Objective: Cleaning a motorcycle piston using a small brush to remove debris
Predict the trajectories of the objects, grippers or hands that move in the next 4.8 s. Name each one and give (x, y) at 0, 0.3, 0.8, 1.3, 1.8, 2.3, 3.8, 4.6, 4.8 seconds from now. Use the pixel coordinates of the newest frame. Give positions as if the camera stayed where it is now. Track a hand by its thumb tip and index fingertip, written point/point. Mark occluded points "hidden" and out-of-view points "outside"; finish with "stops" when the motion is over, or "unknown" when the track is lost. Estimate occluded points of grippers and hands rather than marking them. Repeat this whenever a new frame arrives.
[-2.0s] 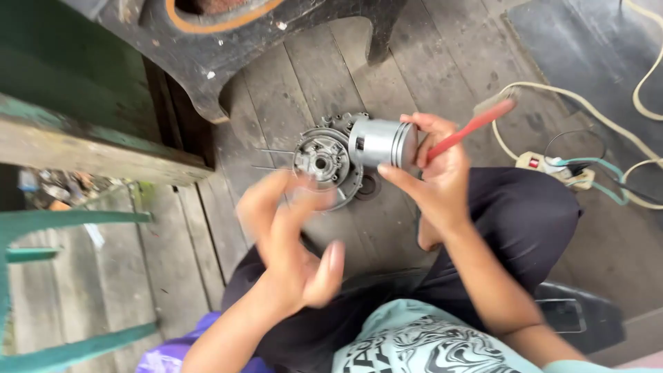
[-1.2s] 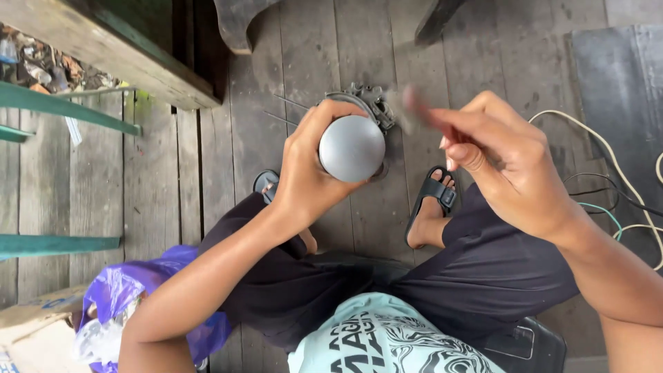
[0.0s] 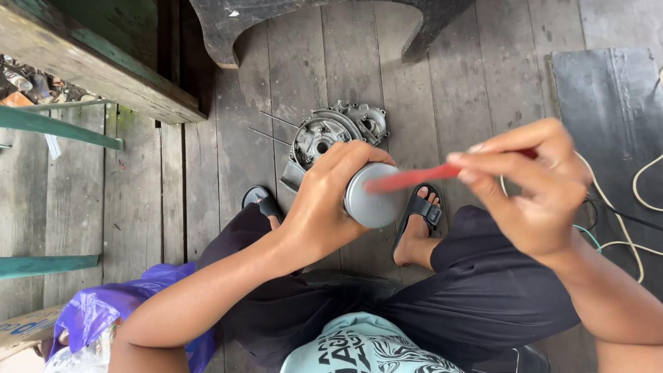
silver metal piston: (374, 195) (387, 196) (382, 198) (387, 199) (389, 200) (382, 192) stops
small red-handled brush: (445, 171) (430, 204) (467, 165) (417, 218) (417, 217) (442, 179) (429, 209) (432, 207) (464, 168)
left hand: (382, 214)/(388, 166) (402, 218)/(402, 172) (389, 216)/(402, 168) (407, 228)/(403, 173) (407, 225)/(407, 173) (407, 231)/(401, 168) (405, 224)/(401, 169) stops
right hand: (449, 179)/(454, 169) (443, 199)/(447, 178) (474, 169)/(521, 134) (433, 216)/(459, 190) (429, 217)/(454, 196) (454, 185)/(486, 155) (441, 212)/(465, 192) (447, 203)/(473, 185) (476, 169)/(510, 150)

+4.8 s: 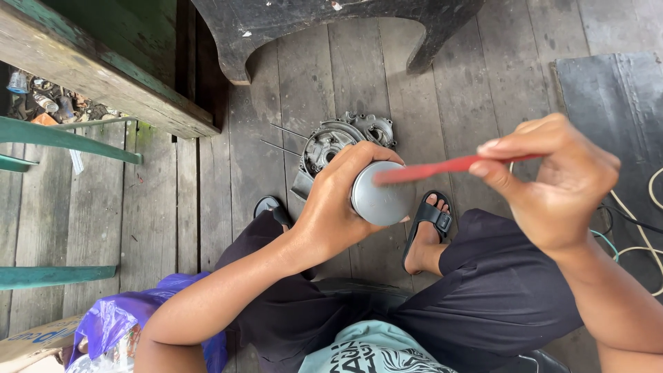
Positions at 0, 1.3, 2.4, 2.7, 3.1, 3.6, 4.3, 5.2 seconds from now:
small red-handled brush: (456, 165) (456, 165) (440, 186) (442, 186) (442, 188) (432, 209) (463, 180) (465, 178)
right hand: (467, 166)/(496, 147) (465, 165)/(497, 148) (453, 186)/(483, 167) (452, 189)/(480, 169) (452, 188)/(481, 171) (443, 210)/(471, 191) (478, 180)/(518, 166) (479, 178)/(520, 163)

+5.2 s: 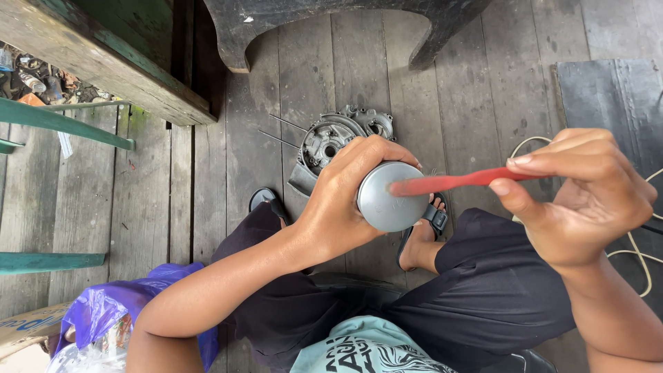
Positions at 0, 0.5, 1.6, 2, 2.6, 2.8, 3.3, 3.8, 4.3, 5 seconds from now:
silver metal piston: (393, 197) (392, 196) (391, 194) (395, 199) (387, 192) (384, 193) (385, 205) (379, 203) (373, 201) (389, 206)
small red-handled brush: (476, 178) (475, 179) (458, 193) (473, 185) (436, 168) (430, 173) (431, 182) (429, 210) (428, 196) (455, 219)
left hand: (403, 216)/(413, 167) (403, 216)/(411, 167) (407, 216)/(408, 166) (418, 225)/(412, 168) (413, 226)/(400, 164) (412, 225)/(398, 167) (402, 240)/(396, 179) (407, 237)/(399, 181) (387, 223)/(393, 177) (391, 221)/(407, 174)
right hand: (489, 179)/(533, 166) (489, 176)/(534, 164) (471, 193)/(502, 177) (490, 182)/(526, 160) (446, 171)/(477, 145) (440, 177)/(467, 151) (439, 181)/(452, 137) (437, 211)/(457, 161) (442, 198)/(450, 147) (473, 219)/(492, 182)

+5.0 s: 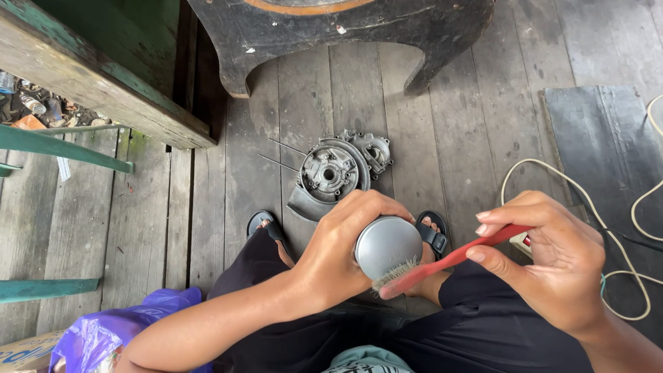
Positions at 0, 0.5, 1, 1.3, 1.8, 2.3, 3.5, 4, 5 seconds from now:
small red-handled brush: (454, 258) (461, 220) (465, 220) (445, 247) (450, 235) (463, 226) (440, 263) (441, 259) (443, 251)
left hand: (391, 261)/(406, 219) (411, 271)/(404, 218) (411, 277)/(402, 220) (411, 273)/(404, 219) (412, 274)/(402, 219) (410, 275)/(404, 220) (401, 269)/(406, 221) stops
right hand: (472, 257)/(489, 223) (472, 219)/(497, 202) (479, 215)/(502, 204) (460, 243)/(477, 228) (468, 233)/(485, 219) (482, 220)/(505, 210) (459, 256)/(476, 244) (460, 252)/(479, 245) (461, 247)/(479, 235)

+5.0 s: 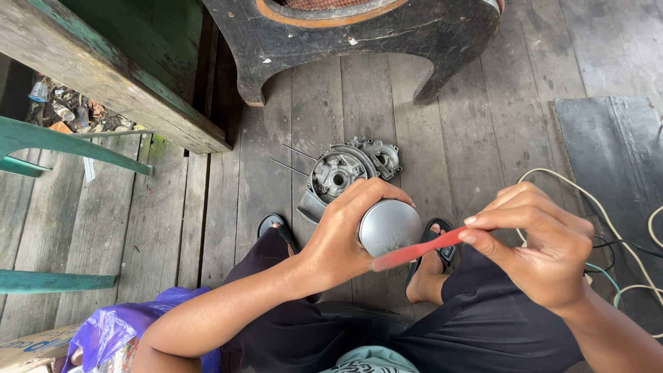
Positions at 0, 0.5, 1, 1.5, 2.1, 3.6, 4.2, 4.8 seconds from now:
small red-handled brush: (443, 240) (447, 239) (454, 234) (450, 238) (453, 234) (470, 217) (461, 228) (460, 229)
right hand: (460, 237)/(477, 225) (465, 233)/(480, 222) (470, 227)/(490, 218) (468, 231)/(487, 223) (470, 229)/(490, 219) (485, 211)/(509, 202) (475, 222)/(498, 212) (474, 224)/(496, 211)

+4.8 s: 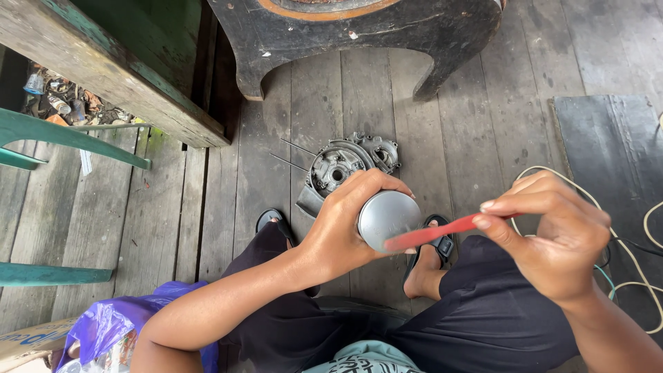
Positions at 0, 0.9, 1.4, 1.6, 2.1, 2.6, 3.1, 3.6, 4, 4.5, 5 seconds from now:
small red-handled brush: (460, 225) (459, 227) (451, 229) (477, 207) (476, 210) (475, 209) (473, 210) (476, 205) (461, 219) stops
right hand: (474, 219)/(497, 207) (474, 222)/(495, 209) (468, 223)/(489, 212) (495, 201)/(517, 191) (494, 203)/(517, 194) (493, 204)/(516, 194) (487, 204)/(508, 197) (493, 199)/(515, 191) (473, 215)/(492, 204) stops

